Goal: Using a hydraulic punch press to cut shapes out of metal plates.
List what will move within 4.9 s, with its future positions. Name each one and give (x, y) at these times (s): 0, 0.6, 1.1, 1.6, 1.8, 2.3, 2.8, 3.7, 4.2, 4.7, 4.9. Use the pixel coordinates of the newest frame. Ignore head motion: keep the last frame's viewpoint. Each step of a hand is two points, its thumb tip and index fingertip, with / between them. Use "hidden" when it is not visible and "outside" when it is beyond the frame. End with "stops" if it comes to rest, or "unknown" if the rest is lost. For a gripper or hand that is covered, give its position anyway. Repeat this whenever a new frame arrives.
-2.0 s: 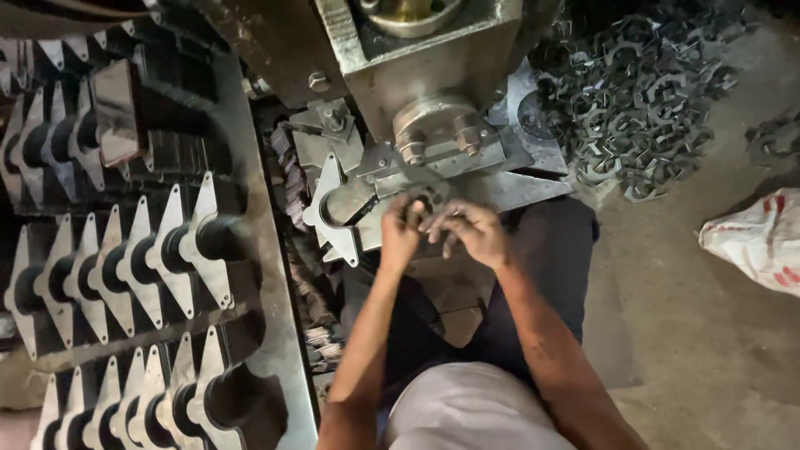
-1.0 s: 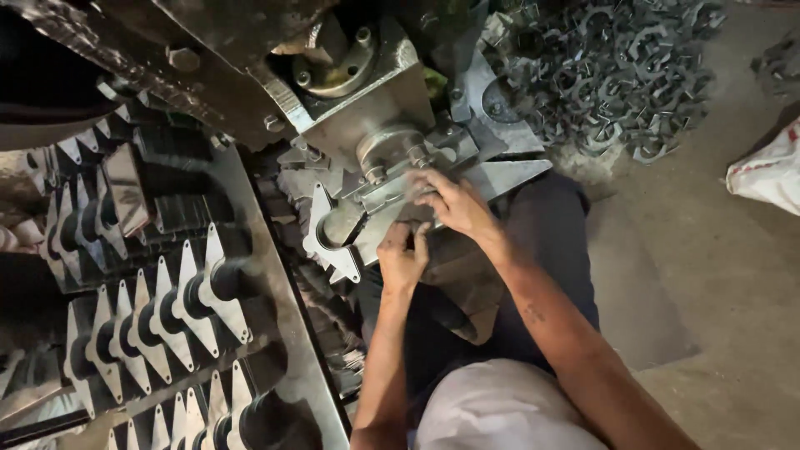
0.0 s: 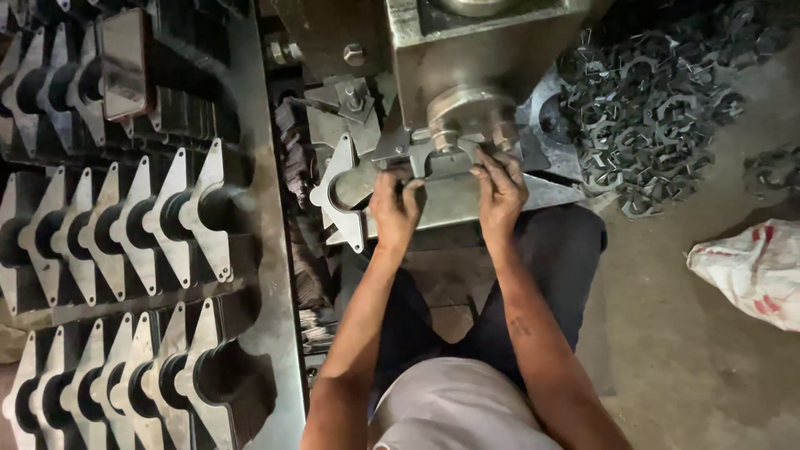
flat winged metal plate: (448, 150) (444, 155) (557, 179) hidden hidden hidden hidden hidden hidden hidden hidden
flat winged metal plate: (326, 195) (326, 195) (336, 196) (410, 181) (411, 176) (445, 167) (433, 167) (463, 156) (473, 162) (443, 140) (434, 150)
left hand: (414, 179)/(406, 175) (387, 187)/(371, 173) (348, 191)/(342, 197) (397, 177)/(404, 194) (409, 191)/(409, 205) (421, 180)/(422, 160) (427, 187)/(430, 178) (428, 196)/(424, 199) (431, 205)/(433, 190) (423, 165)/(408, 146) (407, 189)/(391, 187)
right hand: (477, 168)/(480, 152) (465, 166)/(483, 146) (595, 153)/(548, 163) (436, 197)/(431, 217) (440, 189)/(434, 207) (492, 173)/(466, 181) (463, 200)/(452, 204) (461, 190)/(449, 183) (459, 182)/(494, 139) (467, 176)/(480, 157) (468, 175)/(469, 156)

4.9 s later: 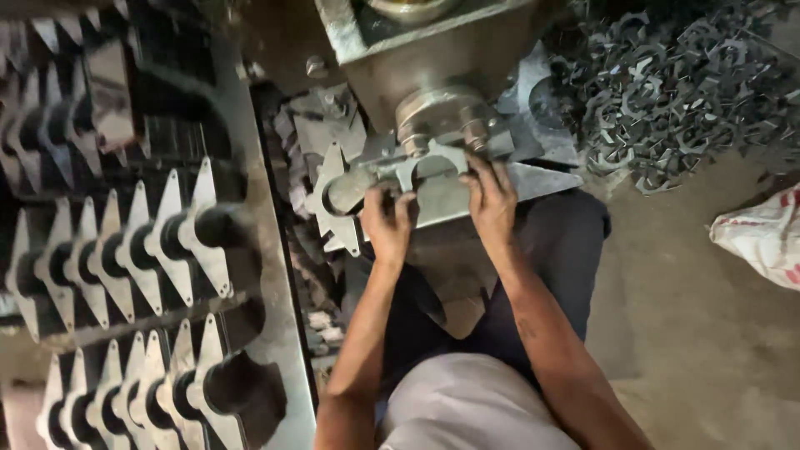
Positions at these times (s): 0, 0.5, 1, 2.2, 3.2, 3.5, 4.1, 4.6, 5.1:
flat winged metal plate: (320, 200) (320, 200) (320, 200) (311, 205) (384, 171) (373, 170) (407, 183) (448, 156) (468, 163)
left hand: (408, 193)/(392, 192) (410, 182)/(396, 184) (410, 190)/(392, 188) (305, 189)/(300, 197) (388, 193)/(392, 196) (389, 204)/(377, 192) (389, 166)/(390, 158) (417, 198)/(414, 196) (435, 200)/(448, 179)
right hand: (469, 175)/(468, 157) (478, 167)/(472, 152) (469, 165)/(480, 155) (417, 238)/(408, 239) (422, 186)/(420, 205) (423, 179)/(408, 198) (464, 176)/(449, 171) (441, 185)/(430, 183) (460, 171)/(486, 145)

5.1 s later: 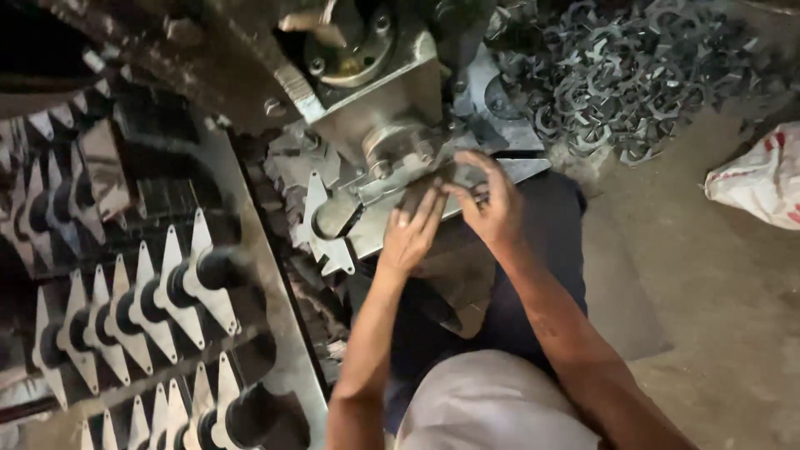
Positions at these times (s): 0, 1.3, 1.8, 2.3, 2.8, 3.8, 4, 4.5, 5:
flat winged metal plate: (452, 177) (413, 184) (417, 183) (446, 171) hidden hidden hidden hidden hidden
flat winged metal plate: (310, 228) (310, 228) (310, 228) (319, 229) (382, 246) (367, 198) (389, 201) (393, 197) (422, 172)
left hand: (433, 217)/(441, 195) (400, 214)/(383, 209) (396, 210)/(383, 205) (318, 238)/(304, 240) (377, 243)/(373, 266) (389, 234)/(374, 224) (391, 216)/(373, 197) (397, 208)/(393, 200) (406, 223)/(404, 216)
right hand: (448, 186)/(466, 158) (451, 188)/(444, 177) (457, 185)/(449, 175) (444, 182)/(452, 180) (447, 231)/(437, 256) (424, 190)/(406, 190) (437, 192)/(418, 211) (430, 218)/(423, 223) (424, 205)/(413, 204)

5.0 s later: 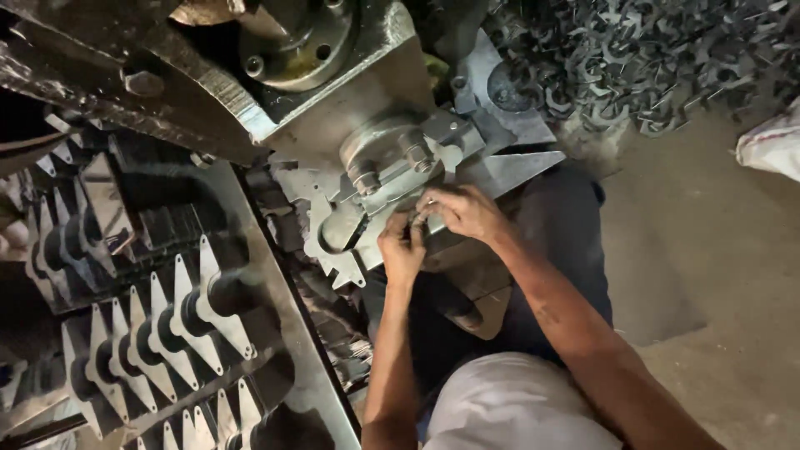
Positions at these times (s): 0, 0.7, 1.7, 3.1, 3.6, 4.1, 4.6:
flat winged metal plate: (432, 169) (445, 170) (405, 161) hidden hidden hidden hidden
flat winged metal plate: (315, 238) (315, 238) (315, 238) (387, 206) (382, 202) (417, 189) (402, 189)
left hand: (417, 222)/(415, 214) (432, 207)/(430, 189) (396, 194)/(380, 196) (387, 201)/(394, 213) (402, 224)/(403, 230) (407, 203)/(391, 183) (407, 200)/(403, 188)
right hand: (436, 203)/(424, 203) (453, 173)/(466, 140) (446, 165)/(444, 148) (425, 213)/(422, 222) (421, 202)/(421, 216) (448, 184)/(434, 190) (426, 219)/(422, 227)

